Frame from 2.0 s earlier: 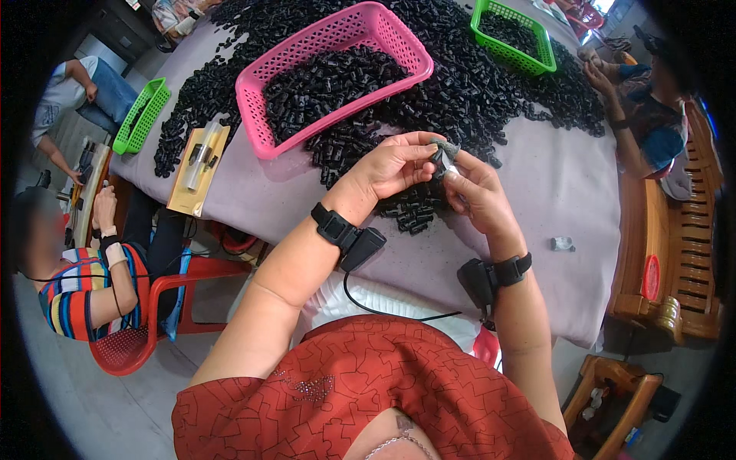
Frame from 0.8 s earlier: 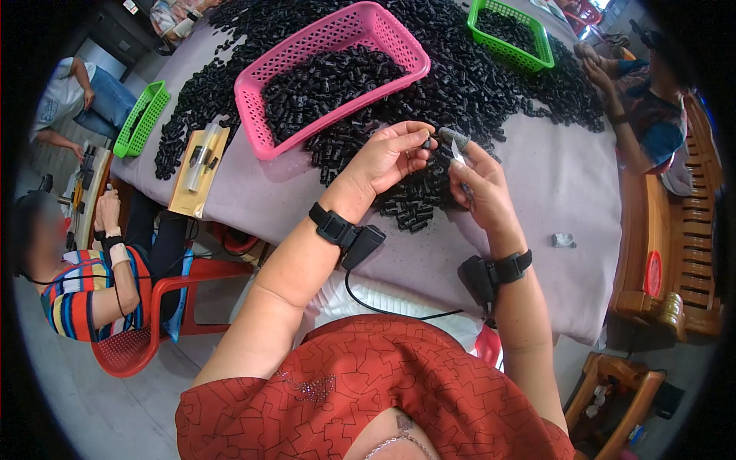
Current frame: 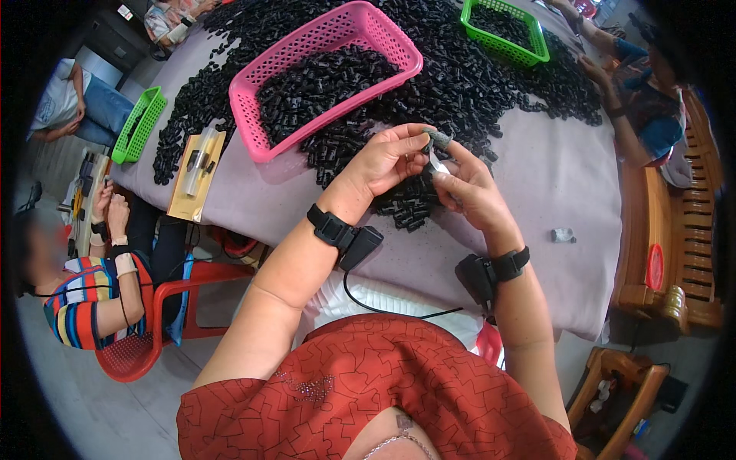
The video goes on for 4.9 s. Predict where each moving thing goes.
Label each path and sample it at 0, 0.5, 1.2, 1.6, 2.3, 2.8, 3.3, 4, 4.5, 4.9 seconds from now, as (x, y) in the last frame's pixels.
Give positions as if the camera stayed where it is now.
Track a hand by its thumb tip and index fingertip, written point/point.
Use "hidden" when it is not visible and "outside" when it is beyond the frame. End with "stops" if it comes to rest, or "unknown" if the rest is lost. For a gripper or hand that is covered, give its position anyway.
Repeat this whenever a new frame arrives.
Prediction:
small trimming knife: (439, 167) (441, 167) (440, 168) (440, 168) (457, 154) (475, 141) (431, 193) (493, 156) (460, 148) (446, 160)
left hand: (423, 135)/(434, 129) (425, 139)/(438, 135) (425, 139)/(436, 134) (424, 138)/(437, 134) (362, 78)/(361, 66) (391, 174)/(390, 158) (415, 233)/(415, 214) (330, 179)/(321, 143) (388, 165)/(388, 139) (406, 136)/(402, 124)
right hand: (436, 173)/(429, 139) (436, 172)/(428, 144) (436, 175)/(426, 143) (437, 175)/(427, 142) (451, 157)/(444, 151) (463, 144)/(460, 135) (428, 201)/(427, 201) (484, 159)/(479, 152) (452, 146)/(449, 146) (437, 164)/(430, 160)

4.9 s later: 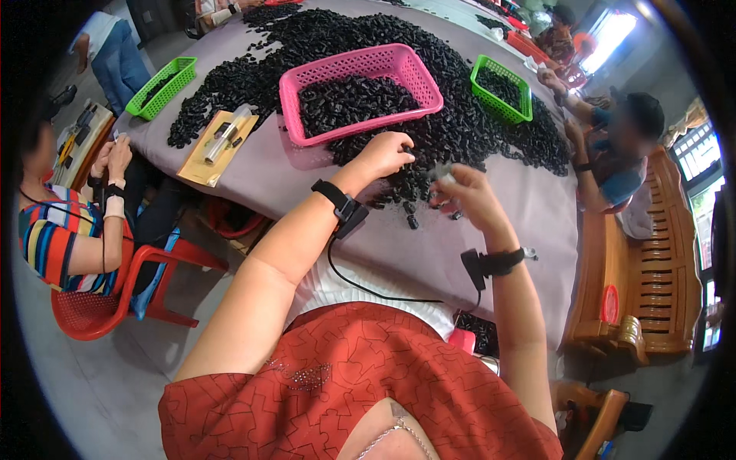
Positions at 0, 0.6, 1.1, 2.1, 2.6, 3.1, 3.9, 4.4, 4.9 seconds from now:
small trimming knife: (446, 178) (403, 197) (450, 172) (439, 177) (440, 175) (438, 176) (454, 172) (448, 175) (440, 178)
small black plastic part: (408, 151) (418, 140) (437, 154) (429, 167) (429, 170) (427, 169) (427, 163) (427, 161) (428, 167)
left hand: (413, 158)/(411, 150) (414, 134)/(420, 139) (430, 147)/(437, 147) (426, 159)/(434, 163) (426, 161)/(433, 164) (423, 159)/(431, 164) (423, 154)/(430, 155) (422, 151)/(429, 150) (426, 157)/(431, 151)
right hand: (439, 180)/(433, 178) (401, 199)/(392, 198) (448, 170)/(443, 163) (442, 180)/(436, 160) (443, 177)/(432, 165) (441, 178)/(432, 159) (447, 172)/(442, 160) (444, 175)/(440, 157) (437, 179)/(433, 156)

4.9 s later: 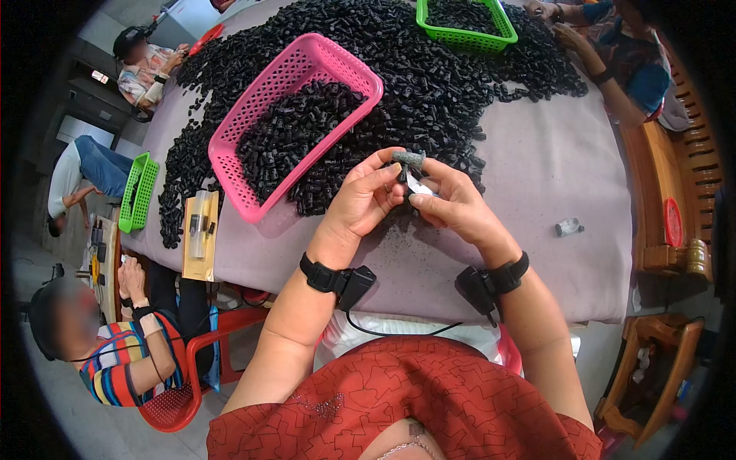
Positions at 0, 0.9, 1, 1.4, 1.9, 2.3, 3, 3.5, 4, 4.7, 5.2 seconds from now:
small trimming knife: (419, 187) (426, 178) (429, 175) (433, 168) (436, 163) (438, 163) (420, 182) (427, 185) (421, 177) (426, 176) (430, 168)
small black plastic part: (403, 174) (308, 127) hidden hidden hidden hidden hidden hidden hidden hidden hidden
small black plastic part: hidden hidden hidden hidden (408, 155) (425, 173) (411, 167) (419, 174) (408, 168) (405, 163) (400, 159)
left hand: (393, 164)/(399, 150) (310, 132)/(305, 124) (317, 131)/(314, 124) (401, 178)/(403, 164) (405, 158)/(400, 153) (419, 166)/(425, 166) (399, 157)/(408, 156) (411, 161)/(420, 162) (403, 158)/(414, 157) (398, 154)/(408, 150) (389, 153)/(404, 148)
right hand: (413, 197)/(402, 159) (417, 186)/(405, 165) (421, 182)/(409, 167) (427, 171)/(424, 172) (430, 168)/(423, 169) (429, 170)/(423, 150) (416, 189)/(410, 150) (422, 192)/(412, 155) (418, 186)/(406, 152) (423, 183)/(412, 149) (425, 177)/(418, 146)

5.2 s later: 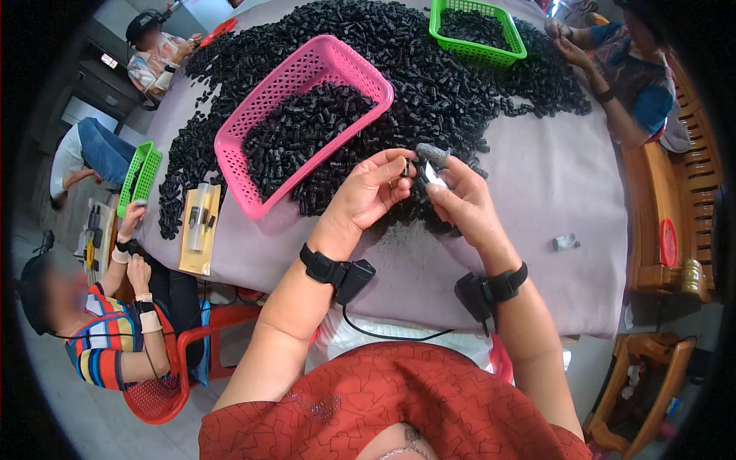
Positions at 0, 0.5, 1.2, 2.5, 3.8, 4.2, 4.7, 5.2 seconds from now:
small trimming knife: (435, 179) (423, 196) (425, 195) (426, 195) (435, 196) (428, 192) (427, 195) (435, 190)
small black plastic part: (406, 169) (412, 179) (412, 183) (413, 182) (425, 188) (416, 183) (414, 186) hidden
left hand: (396, 162)/(410, 158) (404, 167)/(414, 157) (407, 169)/(418, 160) (407, 170)/(421, 158) (418, 176)/(433, 164) (408, 171)/(426, 160) (409, 173)/(426, 162) (395, 155)/(399, 140)
right hand: (429, 188)/(424, 157) (421, 203)/(414, 164) (422, 204)/(412, 170) (422, 203)/(413, 169) (429, 203)/(416, 171) (424, 200)/(412, 168) (423, 204)/(409, 170) (429, 194)/(420, 172)

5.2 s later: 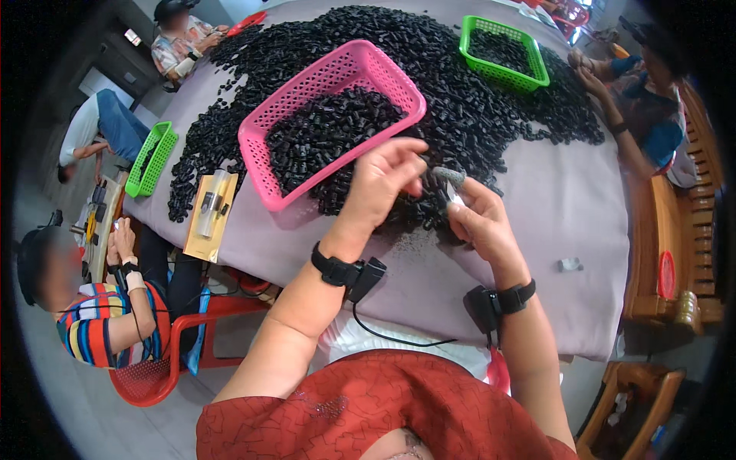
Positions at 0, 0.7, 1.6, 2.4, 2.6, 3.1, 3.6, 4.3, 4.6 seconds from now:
small trimming knife: (454, 199) (473, 181) (464, 185) (447, 196) (447, 197) (447, 196) (451, 193) (456, 187) (460, 186)
small black plastic part: hidden hidden (450, 192) (434, 183) (433, 184) (432, 183) (435, 183) (431, 175) (430, 177)
left hand: (419, 161)/(424, 148) (428, 180)/(437, 170) (449, 192)/(451, 189) (431, 170)/(437, 177) (431, 170)/(437, 177) (429, 172)/(436, 176) (430, 172)/(436, 176) (426, 166)/(433, 168) (426, 165)/(432, 163)
right hand: (448, 203)/(440, 181) (464, 182)/(463, 184) (457, 189)/(452, 178) (446, 204)/(440, 175) (446, 204)/(438, 176) (447, 200)/(438, 182) (446, 203)/(438, 177) (450, 195)/(446, 171) (455, 190)/(449, 177)

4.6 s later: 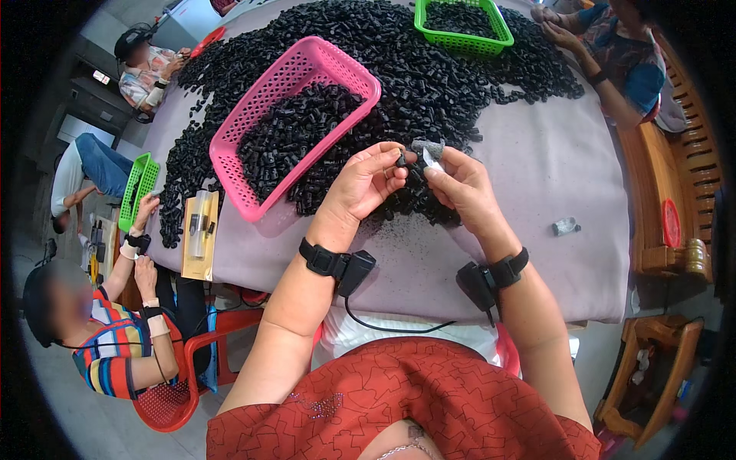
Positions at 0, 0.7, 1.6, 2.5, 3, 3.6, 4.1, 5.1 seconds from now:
small trimming knife: (432, 164) (424, 173) (422, 174) (434, 162) (431, 162) (417, 178) stops
small black plastic part: hidden hidden hidden hidden (393, 146) (406, 162) stops
left hand: (395, 148)/(401, 146) (390, 148)/(401, 143) (403, 155)/(408, 147) (380, 175)/(384, 168) (392, 154)/(393, 148) (398, 154)/(406, 156) stops
right hand: (427, 170)/(420, 157) (420, 180)/(415, 152) (419, 183)/(408, 161) (430, 164)/(430, 167) (427, 169)/(421, 161) (415, 187)/(407, 153) stops

